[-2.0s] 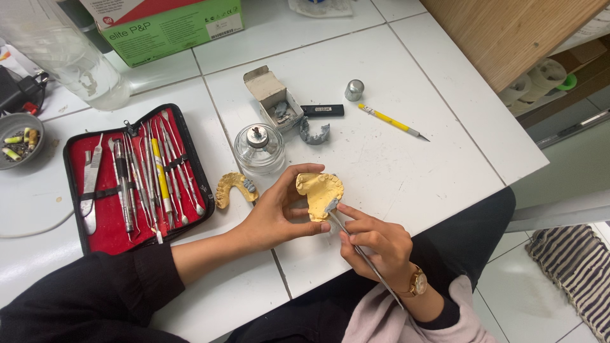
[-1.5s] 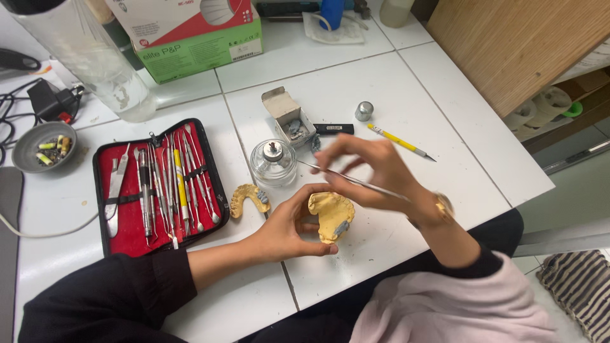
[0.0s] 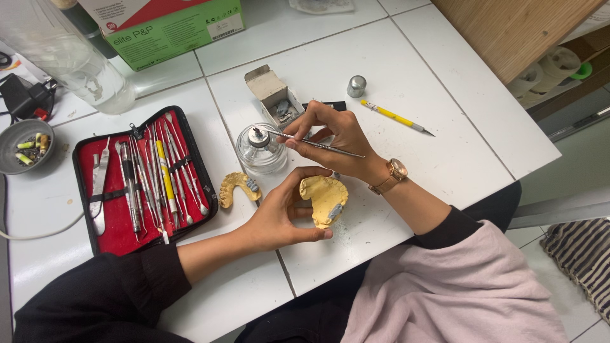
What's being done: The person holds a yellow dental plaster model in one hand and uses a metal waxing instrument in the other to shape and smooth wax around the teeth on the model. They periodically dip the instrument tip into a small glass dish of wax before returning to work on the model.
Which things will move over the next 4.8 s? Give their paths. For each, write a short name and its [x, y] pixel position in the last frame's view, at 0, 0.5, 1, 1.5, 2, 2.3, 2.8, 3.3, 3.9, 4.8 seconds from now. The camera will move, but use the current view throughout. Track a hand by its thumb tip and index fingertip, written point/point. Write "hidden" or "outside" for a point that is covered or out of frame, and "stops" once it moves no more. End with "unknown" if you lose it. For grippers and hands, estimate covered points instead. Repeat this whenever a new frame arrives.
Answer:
metal waxing instrument: [313, 143] [313, 143] [314, 145] [315, 144] [314, 145] [314, 146] [376, 246] [371, 255] stops
left hand: [329, 236]/[328, 174] [327, 234]/[328, 173] [328, 233]/[328, 172] [329, 232]/[329, 172] [328, 234]/[327, 173] [328, 234]/[327, 173] [327, 228]/[328, 166] [326, 227]/[324, 156] stops
right hand: [290, 142]/[301, 135] [292, 143]/[302, 136] [290, 143]/[301, 135] [291, 144]/[301, 135] [291, 147]/[301, 136] [290, 144]/[300, 135] [356, 229]/[366, 228] [353, 237]/[364, 240] [346, 238]/[361, 244] [346, 236]/[361, 243]

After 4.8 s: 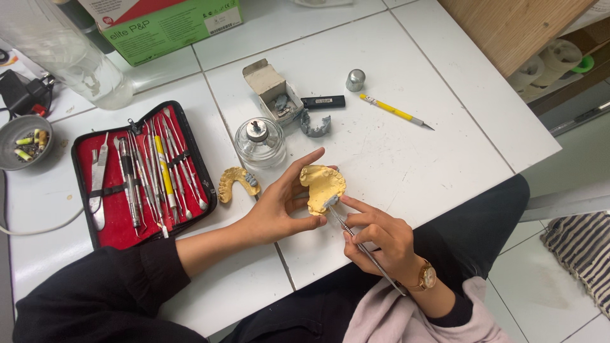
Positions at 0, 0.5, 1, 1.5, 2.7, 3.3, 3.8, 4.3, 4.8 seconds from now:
yellow dental plaster model with full palate: [323, 188] [327, 186] [326, 184] [323, 184] [320, 197] [324, 217] [330, 215] [329, 210] [332, 207]
metal waxing instrument: [367, 252] [370, 250] [372, 250] [369, 251] [427, 224] [399, 195] [318, 131] [317, 128] [320, 125]
left hand: [324, 223]/[322, 150] [327, 223]/[326, 149] [329, 221]/[326, 149] [324, 219]/[319, 147] [325, 233]/[323, 172] [331, 255]/[330, 194] [338, 253]/[335, 191] [336, 242]/[332, 187] [339, 239]/[334, 182]
right hand: [345, 231]/[361, 238] [348, 229]/[364, 235] [347, 227]/[362, 233] [348, 228]/[363, 237] [401, 207]/[416, 207] [380, 193]/[387, 183] [292, 124]/[312, 123] [295, 116]/[313, 120] [300, 109]/[314, 115]

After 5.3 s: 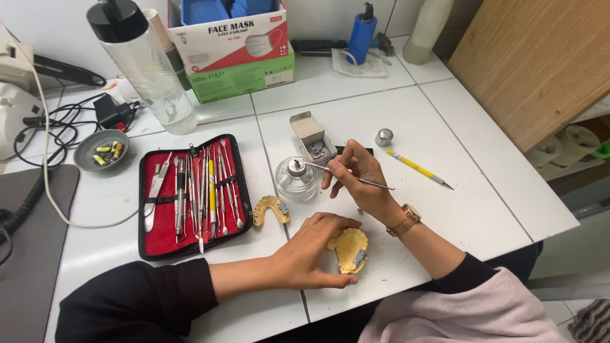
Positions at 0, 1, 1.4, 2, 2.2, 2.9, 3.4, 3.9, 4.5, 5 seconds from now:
metal waxing instrument: [346, 174] [345, 176] [344, 175] [412, 261] [404, 286] [386, 309] stops
left hand: [351, 283]/[355, 225] [348, 278]/[358, 225] [348, 278]/[358, 225] [346, 277]/[356, 222] [343, 277]/[356, 222] [336, 280]/[356, 222] stops
right hand: [332, 163]/[345, 168] [329, 165]/[342, 169] [329, 165]/[343, 170] [392, 255]/[404, 248] [392, 275]/[403, 274] [369, 289]/[383, 299] stops

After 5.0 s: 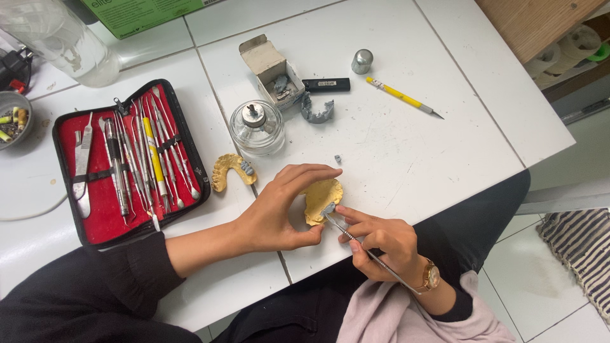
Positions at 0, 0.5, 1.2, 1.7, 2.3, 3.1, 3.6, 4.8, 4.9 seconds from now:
metal waxing instrument: [372, 255] [372, 255] [373, 255] [373, 255] [376, 256] [379, 258] [381, 259] [338, 188] [309, 154]
left hand: [317, 233]/[338, 172] [319, 234]/[336, 172] [321, 232]/[336, 173] [321, 233]/[335, 174] [319, 232]/[336, 173] [326, 235]/[337, 176] [326, 234]/[339, 176] [324, 240]/[333, 183] [324, 240]/[332, 181]
right hand: [352, 236]/[366, 245] [354, 235]/[369, 246] [355, 236]/[368, 245] [355, 235]/[367, 245] [361, 237]/[369, 246] [364, 235]/[372, 240] [365, 236]/[372, 242] [327, 185]/[329, 173] [299, 155]/[305, 142]

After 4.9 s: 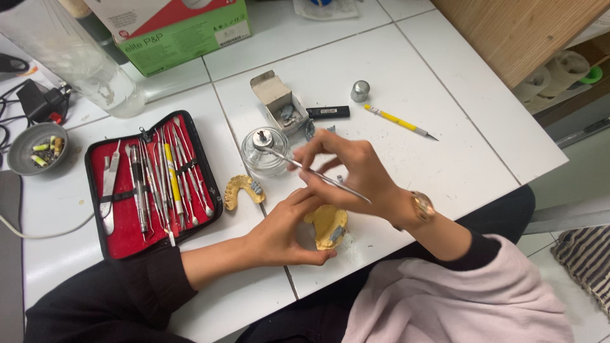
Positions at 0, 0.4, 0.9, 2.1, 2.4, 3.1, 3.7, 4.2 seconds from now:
metal waxing instrument: [314, 173] [307, 160] [299, 161] [396, 184] [432, 190] [425, 198] [401, 203] [418, 206]
right hand: [304, 175]/[310, 162] [294, 157]/[305, 151] [289, 160]/[297, 156] [384, 179]/[389, 170] [422, 184]/[429, 185] [417, 194]/[422, 192] [398, 203]/[402, 204] [412, 203]/[422, 210]

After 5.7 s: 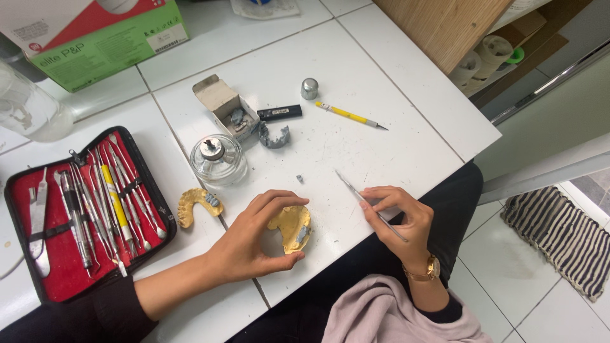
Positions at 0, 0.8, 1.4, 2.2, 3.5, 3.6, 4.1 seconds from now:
metal waxing instrument: [371, 205] [385, 197] [387, 197] [385, 197] [382, 200] [380, 202] [382, 195]
right hand: [366, 204]/[376, 209] [379, 192]/[389, 201] [381, 191]/[390, 201] [377, 192]/[386, 199] [377, 196]/[386, 206] [375, 198]/[382, 208] [375, 191]/[385, 199]

